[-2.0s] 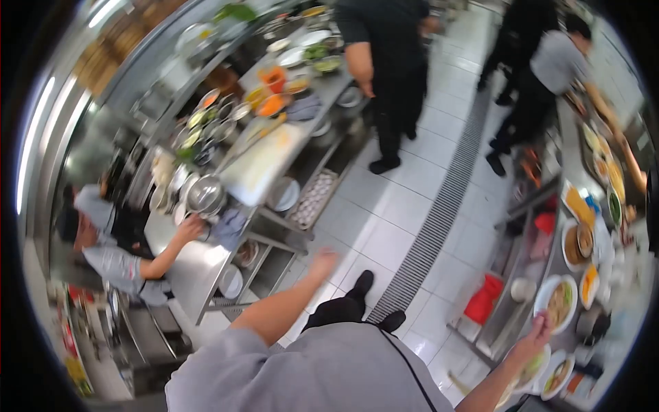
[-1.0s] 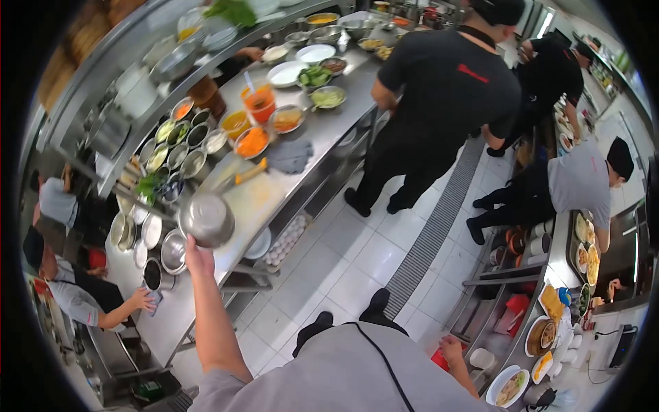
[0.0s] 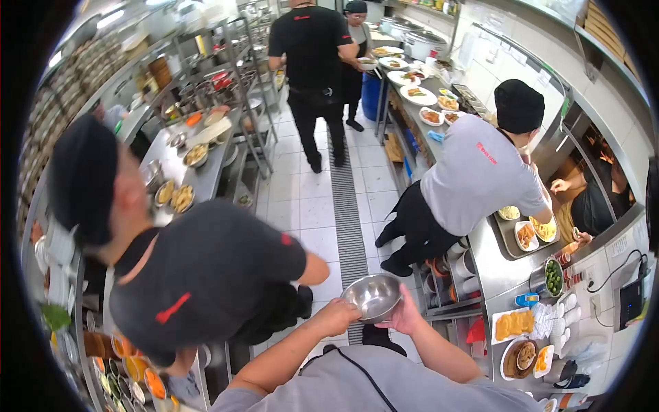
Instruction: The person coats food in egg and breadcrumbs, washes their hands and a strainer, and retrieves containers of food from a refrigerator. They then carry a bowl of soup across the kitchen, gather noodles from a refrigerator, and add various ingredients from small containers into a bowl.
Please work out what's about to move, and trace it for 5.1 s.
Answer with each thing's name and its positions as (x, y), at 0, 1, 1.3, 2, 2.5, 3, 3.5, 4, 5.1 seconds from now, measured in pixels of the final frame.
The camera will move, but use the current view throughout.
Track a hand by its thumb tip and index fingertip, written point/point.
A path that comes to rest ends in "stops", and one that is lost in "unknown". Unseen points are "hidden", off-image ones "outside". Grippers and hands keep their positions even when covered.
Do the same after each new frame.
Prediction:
stainless steel mixing bowl: (372, 298) (353, 162) (353, 146) (303, 112) (289, 102) (280, 84) (290, 67) (281, 59) (287, 40)
left hand: (356, 319)/(355, 316) (298, 148)/(292, 146) (304, 129)/(297, 126) (295, 113)/(295, 116) (284, 97)/(286, 100) (277, 81)/(278, 82) (286, 64)/(286, 65) (279, 54)/(279, 57) (287, 37)/(287, 38)
right hand: (401, 283)/(379, 292) (361, 163)/(361, 161) (361, 143)/(366, 143) (316, 95)/(321, 101) (372, 160)/(372, 161) (334, 111)/(335, 119) (322, 57)/(324, 60) (318, 57)/(322, 59) (325, 36)/(328, 37)

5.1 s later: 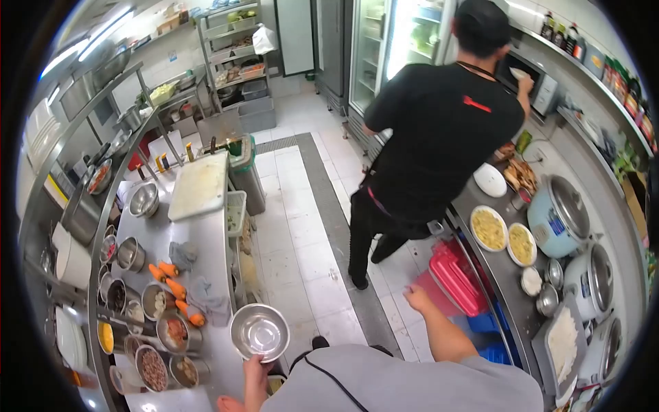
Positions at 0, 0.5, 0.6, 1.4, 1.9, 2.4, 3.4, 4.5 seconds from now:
stainless steel mixing bowl: (259, 333) (261, 215) (254, 201) (266, 112) (271, 108) (320, 63) (291, 92) (396, 86)
glass refrigerator door: (414, 46) (414, 46) (414, 46) (414, 46) (398, 59) (349, 33) (360, 41) (360, 41)
left hand: (261, 354)/(259, 344) (255, 229)/(255, 225) (250, 213)/(250, 210) (261, 117)/(261, 118) (266, 111)/(267, 113) (314, 69)/(318, 71) (299, 100)/(297, 99) (386, 82)/(388, 87)
right hand: (402, 289)/(405, 283) (376, 282)/(378, 281) (348, 235)/(349, 232) (416, 46)/(432, 56) (435, 57)/(444, 66) (342, 56)/(353, 51) (445, 69)/(452, 67) (449, 71)/(458, 70)

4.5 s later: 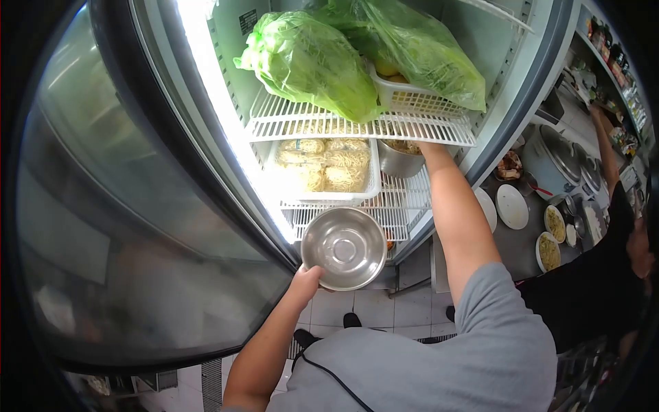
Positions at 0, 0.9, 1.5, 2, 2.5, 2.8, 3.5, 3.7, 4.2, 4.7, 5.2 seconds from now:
stainless steel mixing bowl: (344, 248) (366, 264) (323, 344) (365, 387) outside outside (555, 406) (569, 395) (590, 339) (603, 331) (612, 323)
handful of pale noodles: hidden (363, 263) (323, 346) (394, 406) outside outside (554, 408) (568, 397) (590, 341) (602, 333) (612, 325)
left hand: (323, 266)/(326, 260) (340, 277)/(342, 269) (305, 361)/(311, 355) (345, 401)/(351, 394) outside outside (555, 402)/(550, 404) (570, 390)/(565, 392) (589, 339)/(586, 340) (603, 330)/(600, 330) (613, 321)/(611, 321)
right hand: (401, 107)/(410, 89) (356, 278)/(346, 266) (326, 357)/(319, 346) outside outside outside unknown

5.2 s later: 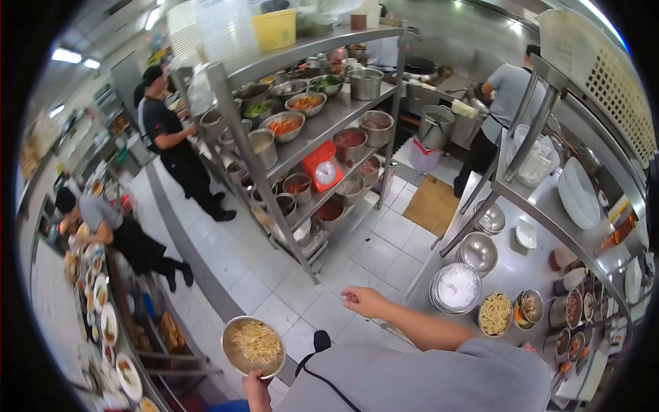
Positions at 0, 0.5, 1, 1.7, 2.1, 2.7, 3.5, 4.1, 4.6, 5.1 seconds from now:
stainless steel mixing bowl: (253, 347) (366, 217) (401, 175) (431, 156) (409, 138) (397, 117) (372, 117) (344, 90) (310, 90) (306, 81)
handful of pale noodles: (256, 343) (371, 219) (403, 178) (430, 157) (409, 139) (398, 117) (372, 117) (343, 90) (310, 90) (307, 81)
left hand: (257, 369)/(255, 359) (345, 221)/(347, 224) (390, 180)/(390, 184) (422, 155)/(422, 158) (405, 139)/(407, 140) (396, 119)/(395, 122) (379, 118)/(378, 122) (349, 90)/(348, 92) (315, 89)/(313, 92) (307, 81)/(307, 83)
right hand: (345, 302)/(343, 292) (404, 266)/(408, 261) (436, 201)/(437, 202) (476, 157)/(478, 158) (483, 134)/(484, 136) (445, 92)/(445, 92) (394, 45)/(394, 40) (333, 72)/(333, 72) (314, 67)/(315, 67) (317, 60)/(317, 60)

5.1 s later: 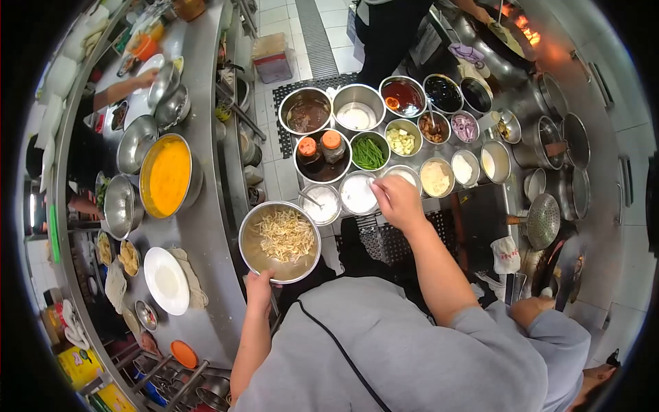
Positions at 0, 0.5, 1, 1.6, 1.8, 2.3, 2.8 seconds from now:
stainless steel mixing bowl: (279, 242) (288, 222) (298, 214) (337, 205) (340, 205) (344, 206) (325, 211)
handful of pale noodles: (285, 236) (293, 219) (303, 212) (340, 203) (343, 203) (347, 206) (330, 209)
small metal spoon: (369, 185) (377, 209) (375, 190) (415, 184) (416, 185) (435, 173) (435, 173)
left hand: (270, 267)/(274, 260) (271, 244)/(276, 240) (277, 233)/(281, 227) (313, 219)/(314, 214) (317, 218)/(318, 214) (322, 222)/(324, 218) (303, 232)/(306, 227)
right hand: (376, 183)/(377, 182) (393, 197)/(389, 199) (403, 192)/(393, 192) (437, 187)/(430, 187) (446, 189)/(436, 188) (448, 170)/(467, 160) (363, 148)/(361, 148)

